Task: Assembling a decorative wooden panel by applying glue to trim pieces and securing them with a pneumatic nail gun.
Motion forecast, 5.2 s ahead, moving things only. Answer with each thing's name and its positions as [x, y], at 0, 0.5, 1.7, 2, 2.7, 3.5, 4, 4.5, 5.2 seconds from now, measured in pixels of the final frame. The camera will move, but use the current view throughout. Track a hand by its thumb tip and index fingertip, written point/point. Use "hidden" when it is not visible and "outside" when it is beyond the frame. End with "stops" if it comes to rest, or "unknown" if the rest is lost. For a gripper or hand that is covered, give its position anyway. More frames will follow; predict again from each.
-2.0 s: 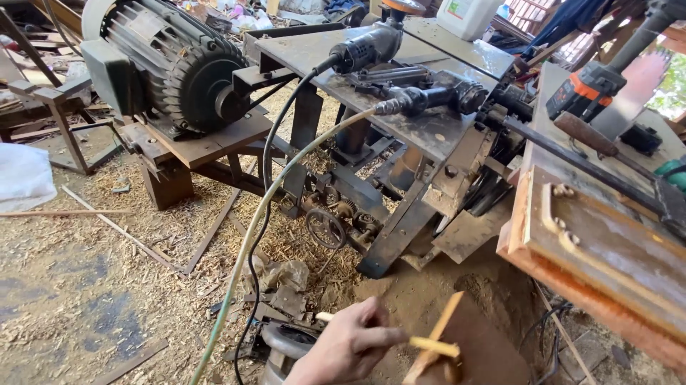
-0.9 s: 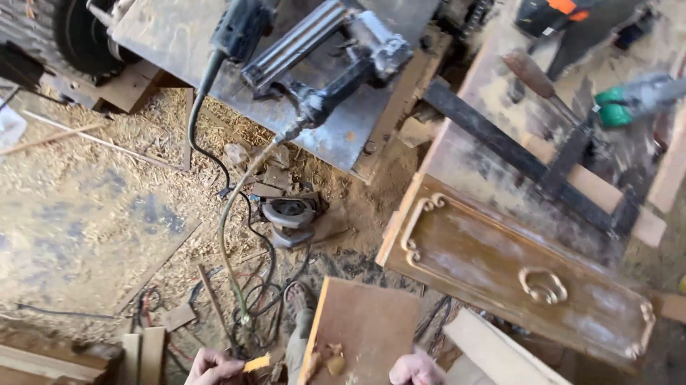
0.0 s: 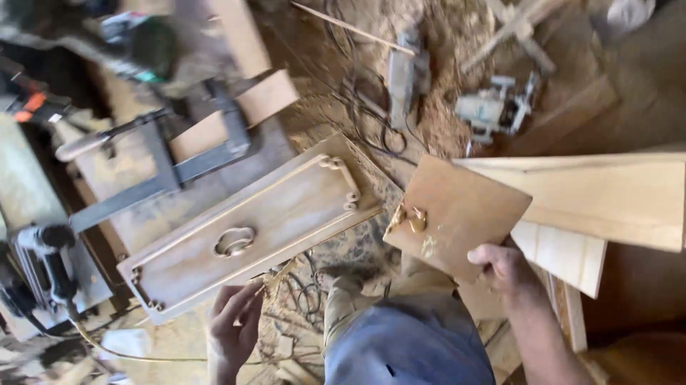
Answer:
thin wooden glue stick: [257, 289] [318, 111] [314, 89] [318, 90] [326, 111] [347, 138] [333, 239] [325, 254] [309, 264]
square board with glue blob: [458, 219] [448, 213] [454, 224] [454, 226] [456, 224] [459, 222] [472, 201] [493, 130] [504, 131]
left hand: [256, 298]/[257, 285] [341, 121]/[350, 122] [327, 127]/[336, 129] [326, 131]/[338, 134] [336, 150]/[345, 154] [360, 170]/[365, 175] [338, 242]/[340, 236] [334, 254]/[333, 255] [329, 267]/[327, 262]
right hand: [472, 258]/[461, 224] [464, 244]/[451, 219] [465, 253]/[459, 229] [464, 255]/[458, 231] [465, 253]/[456, 232] [460, 254]/[463, 231] [487, 235]/[481, 204] [522, 168]/[502, 133] [534, 167]/[505, 138]

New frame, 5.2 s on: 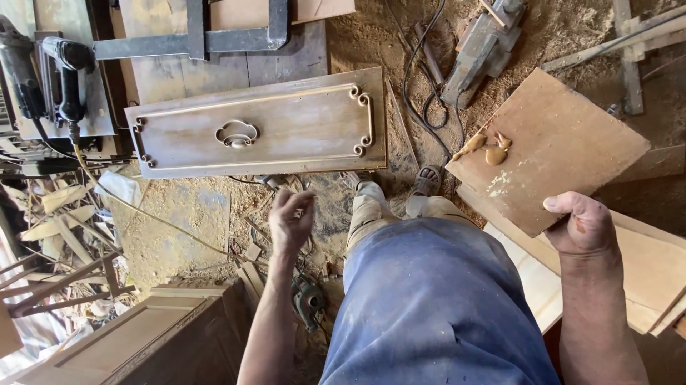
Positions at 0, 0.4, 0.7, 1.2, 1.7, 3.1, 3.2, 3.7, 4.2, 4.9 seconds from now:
thin wooden glue stick: [295, 188] [281, 187] [294, 190] [373, 198] [381, 178] [152, 116] [150, 125] [170, 42] outside outside
square board with glue blob: [547, 152] [541, 156] [546, 160] [537, 164] [501, 169] outside outside outside outside outside
decorative wooden panel: [255, 126] [255, 126] [255, 126] [255, 126] [255, 126] [255, 126] [255, 126] [255, 126] [255, 126] [277, 136]
left hand: [313, 200]/[312, 195] [292, 193]/[290, 189] [304, 192]/[304, 187] [374, 198]/[379, 192] [376, 182]/[390, 177] [146, 121]/[139, 109] [145, 129]/[140, 120] [161, 50]/[158, 37] outside [129, 143]/[128, 142]
right hand: [553, 202]/[543, 159] [549, 206]/[537, 172] [553, 211]/[548, 168] [545, 213]/[539, 171] [533, 212]/[517, 177] outside outside outside [450, 42]/[465, 23] [406, 122]/[406, 115]

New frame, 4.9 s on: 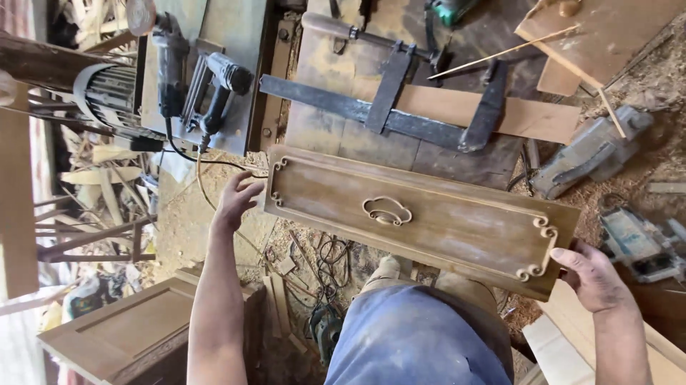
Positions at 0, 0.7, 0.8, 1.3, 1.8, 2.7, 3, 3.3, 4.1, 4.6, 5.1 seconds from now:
decorative wooden panel: [407, 217] [400, 213] [400, 214] [397, 212] [409, 202] [420, 210] [403, 211] [392, 216] [386, 216] [382, 216] [394, 208]
left hand: [262, 183]/[253, 173] [277, 181]/[280, 168] [277, 182]/[280, 170] [261, 188]/[260, 174] [260, 188]/[254, 166] [278, 212]/[271, 197] [278, 208]/[278, 189] [331, 224]/[330, 205] [335, 217]/[329, 207] [340, 207]/[333, 198] [340, 205]/[336, 190]
right hand: [556, 253]/[546, 237] [559, 250]/[556, 229] [556, 251]/[552, 227] [570, 257]/[577, 232] [587, 256]/[613, 229] [626, 307]/[663, 274] [377, 232]/[380, 213] [373, 234]/[376, 215] [365, 229]/[372, 214] [354, 225]/[374, 202] [362, 215]/[378, 195]

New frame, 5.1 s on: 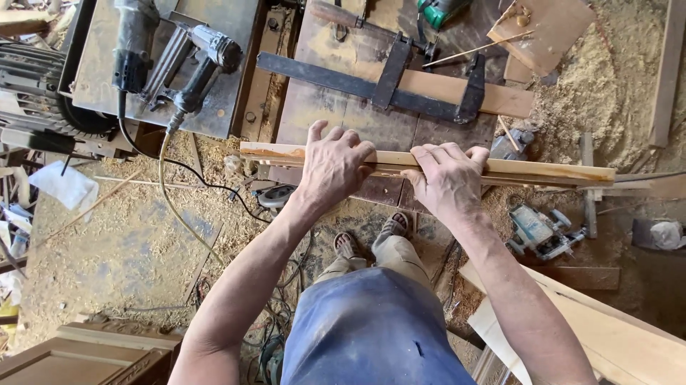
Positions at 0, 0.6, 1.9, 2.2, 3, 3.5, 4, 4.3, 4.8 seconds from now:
decorative wooden panel: [423, 166] [422, 162] [487, 182] [430, 195] [414, 177] [405, 175] [405, 169] stops
left hand: [366, 171]/[367, 153] [342, 236]/[337, 225] [301, 276]/[298, 262] [270, 307]/[263, 294] [298, 331]/[292, 316] [309, 325]/[304, 309] [290, 302]/[285, 288] [282, 219]/[273, 211] [352, 206]/[356, 191]
right hand: [401, 170]/[413, 152] [417, 169]/[415, 152] [507, 218]/[509, 222] [437, 229]/[442, 217] [395, 211]/[389, 211] [392, 213]/[389, 215] [475, 240]/[475, 245] [515, 235]/[516, 236] [533, 223]/[522, 222]

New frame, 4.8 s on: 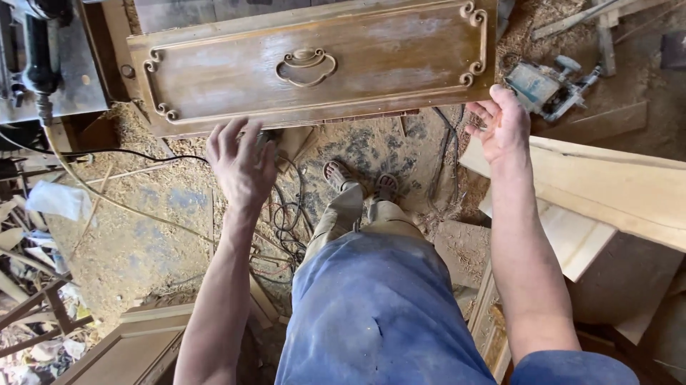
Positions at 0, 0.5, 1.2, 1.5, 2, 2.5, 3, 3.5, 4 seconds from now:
decorative wooden panel: [316, 66] [273, 69] [254, 72] [254, 69] [255, 73] stops
left hand: [269, 140]/[260, 122] [266, 121]/[270, 105] [250, 126]/[249, 106] [252, 126]/[251, 108] [252, 123]/[253, 108] [254, 126]/[256, 115] [198, 14]/outside [197, 11]/outside [147, 31]/outside
right hand: [496, 86]/[484, 90] [435, 95]/[438, 92] [419, 94]/[422, 87] [419, 96]/[422, 90] [415, 96]/[420, 91] [421, 100]/[427, 96] [448, 96]/[462, 89] [478, 116]/[492, 114] outside

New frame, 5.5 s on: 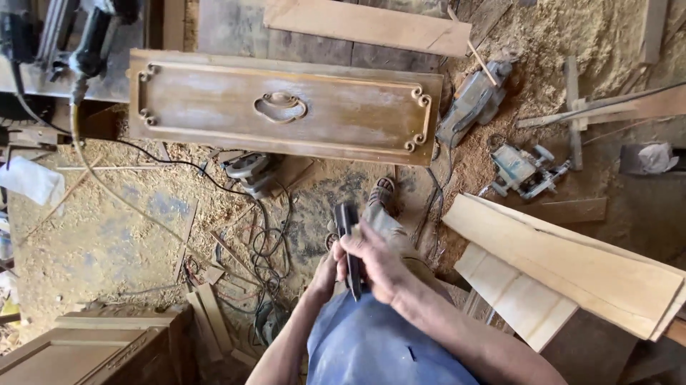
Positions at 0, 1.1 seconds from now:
metal bar clamp: [348, 248] [355, 179]
left hand: [345, 242]/[354, 254] [351, 213]/[356, 215]
right hand: [340, 237]/[338, 225] [347, 193]/[338, 189]

